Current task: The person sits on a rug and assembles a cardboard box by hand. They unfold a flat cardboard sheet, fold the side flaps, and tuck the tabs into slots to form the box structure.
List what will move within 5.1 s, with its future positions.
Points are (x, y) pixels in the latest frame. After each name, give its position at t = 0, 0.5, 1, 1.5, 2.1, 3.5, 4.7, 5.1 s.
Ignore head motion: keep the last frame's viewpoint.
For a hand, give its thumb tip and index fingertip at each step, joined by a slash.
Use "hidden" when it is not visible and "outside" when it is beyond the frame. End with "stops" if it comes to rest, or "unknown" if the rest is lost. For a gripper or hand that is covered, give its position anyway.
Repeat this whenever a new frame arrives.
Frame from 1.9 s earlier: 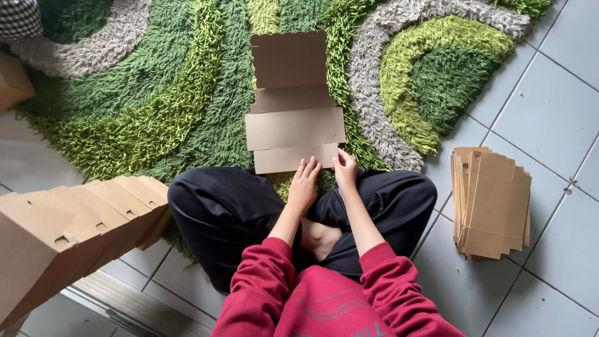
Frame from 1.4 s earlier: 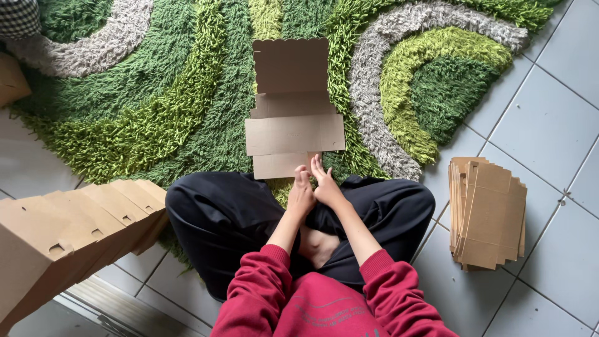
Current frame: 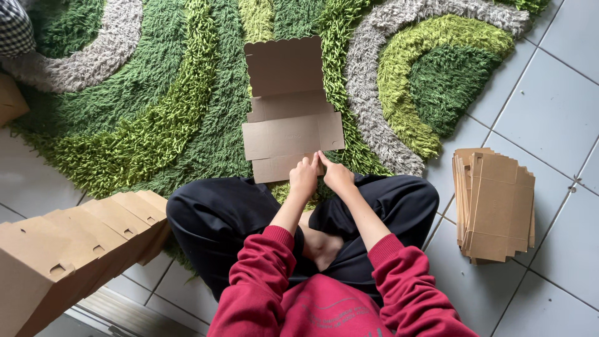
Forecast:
brown cardboard box blank: (291, 112) (290, 111) (291, 112) (291, 113) (291, 113) (292, 114) (295, 110) (317, 107)
left hand: (310, 173)/(316, 154) (311, 172)/(317, 153) (316, 171)/(317, 153) (319, 175)/(316, 154) (311, 172)/(318, 155) (311, 181)/(313, 158) (283, 175)/(273, 156) (304, 195)/(306, 165)
right hand: (331, 173)/(318, 154) (329, 177)/(317, 159) (327, 186)/(321, 169) (327, 186)/(321, 173) (329, 174)/(321, 155) (328, 197)/(318, 168) (324, 195)/(318, 168) (331, 190)/(336, 165)

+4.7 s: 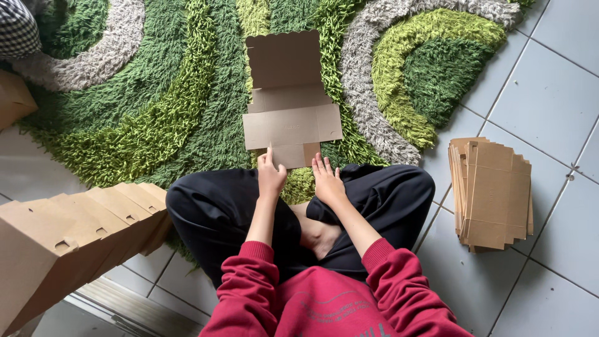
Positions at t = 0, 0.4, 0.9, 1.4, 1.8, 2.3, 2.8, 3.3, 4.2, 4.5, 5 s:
brown cardboard box blank: (290, 104) (312, 101) stops
left hand: (280, 167)/(270, 149) (300, 187)/(302, 158) (302, 185)/(303, 160) (297, 181)/(296, 159) (292, 183)/(290, 166) (292, 183)/(292, 167) (291, 182)/(292, 167) (292, 183)/(294, 165) stops
right hand: (321, 187)/(314, 161) (327, 182)/(331, 158) (325, 176)/(315, 150) (312, 185)/(295, 156) (312, 189)/(295, 160) (307, 177)/(290, 166) (305, 174)/(290, 163) (307, 172)/(290, 159) (304, 161)/(291, 145) (300, 166)/(294, 149) (301, 170)/(293, 154)

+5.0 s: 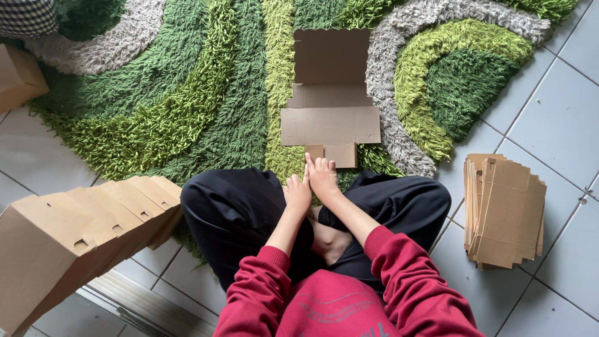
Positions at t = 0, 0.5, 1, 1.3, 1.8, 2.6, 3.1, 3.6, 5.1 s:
left hand: (304, 182)/(309, 166) (303, 182)/(309, 170) (305, 181)/(308, 170) (303, 180)/(308, 165) (311, 184)/(316, 158) (329, 175)/(338, 160) (330, 171)/(338, 160) (326, 180)/(338, 161) (322, 172)/(319, 174)
right hand: (313, 170)/(306, 153) (309, 172)/(306, 156) (307, 174)/(308, 158) (319, 182)/(309, 170) (351, 188)/(345, 155) (353, 174)/(348, 149) (347, 175)/(346, 159) (340, 190)/(344, 174) (322, 172)/(335, 168)

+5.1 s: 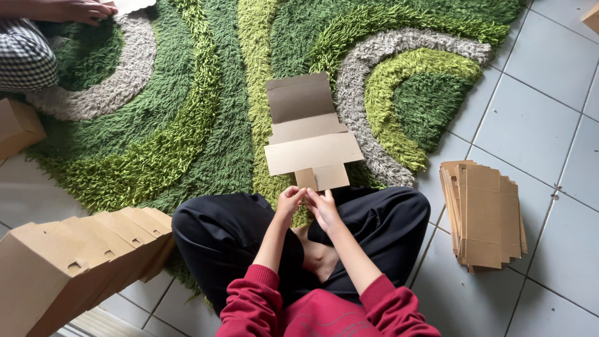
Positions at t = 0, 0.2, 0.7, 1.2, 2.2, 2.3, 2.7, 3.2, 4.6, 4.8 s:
brown cardboard box blank: (308, 134) (293, 131) (284, 132) (289, 150) (291, 151) (291, 152) (290, 160) stops
left hand: (307, 190)/(305, 191) (306, 190)/(303, 190) (263, 175)/(272, 172) (303, 195)/(298, 196) (293, 180)/(301, 195) (292, 185)/(292, 184) (298, 196)/(298, 189) (304, 197)/(311, 186) (314, 198)/(319, 183) (314, 198)/(319, 182)
right hand: (307, 189)/(319, 185) (307, 185)/(324, 176) (339, 153)/(346, 136) (317, 187)/(314, 178) (327, 185)/(314, 182) (330, 182)/(318, 181) (323, 182)/(326, 171) (319, 174)/(333, 168) (324, 201)/(323, 182) (324, 200)/(323, 181)

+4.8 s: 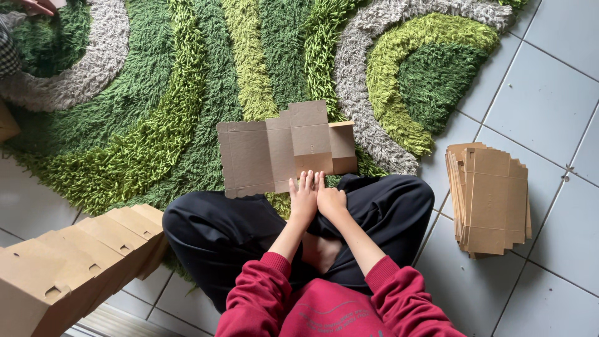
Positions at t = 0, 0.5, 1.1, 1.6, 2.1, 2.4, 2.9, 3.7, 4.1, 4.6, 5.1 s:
left hand: (314, 191)/(319, 174) (315, 190)/(319, 174) (316, 189)/(322, 171) (315, 187)/(322, 170) (297, 193)/(304, 172) (289, 193)/(296, 174) (297, 189)/(298, 174) (303, 184)/(301, 176) (304, 186)/(302, 180) (297, 182)/(303, 178) (298, 181)/(304, 178)
right hand: (325, 195)/(323, 174) (328, 194)/(331, 172) (326, 190)/(327, 176) (327, 189)/(330, 169) (326, 192)/(331, 168) (324, 192)/(331, 168) (318, 189)/(315, 161) (327, 178)/(321, 154) (326, 185)/(330, 162) (316, 197)/(313, 173) (329, 185)/(315, 175)

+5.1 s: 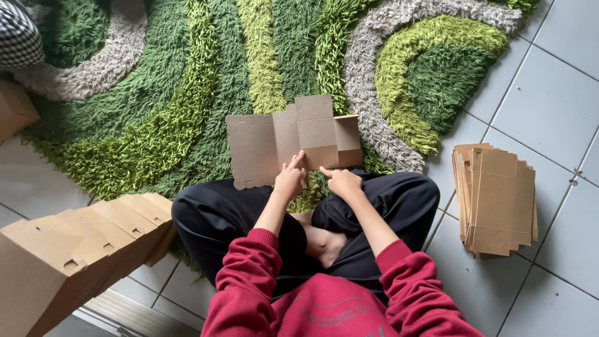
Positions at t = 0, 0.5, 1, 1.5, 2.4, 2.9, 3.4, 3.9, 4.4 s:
brown cardboard box blank: (292, 142) (293, 143) (295, 146) (314, 136) stops
left hand: (303, 175)/(310, 173) (295, 186)/(307, 172) (273, 179)/(268, 159) (279, 181)/(265, 159) (303, 191)/(306, 174) (302, 188)/(303, 174) (301, 186)/(304, 172) (308, 180)/(314, 161) (311, 177)/(314, 160)
right hand: (334, 180)/(321, 170) (345, 175)/(338, 172) (347, 180)/(341, 181) (344, 178)/(339, 179) (325, 185)/(323, 155) (325, 172)/(324, 161) (328, 162)/(328, 160) (323, 160)/(333, 151) (317, 161)/(330, 149)

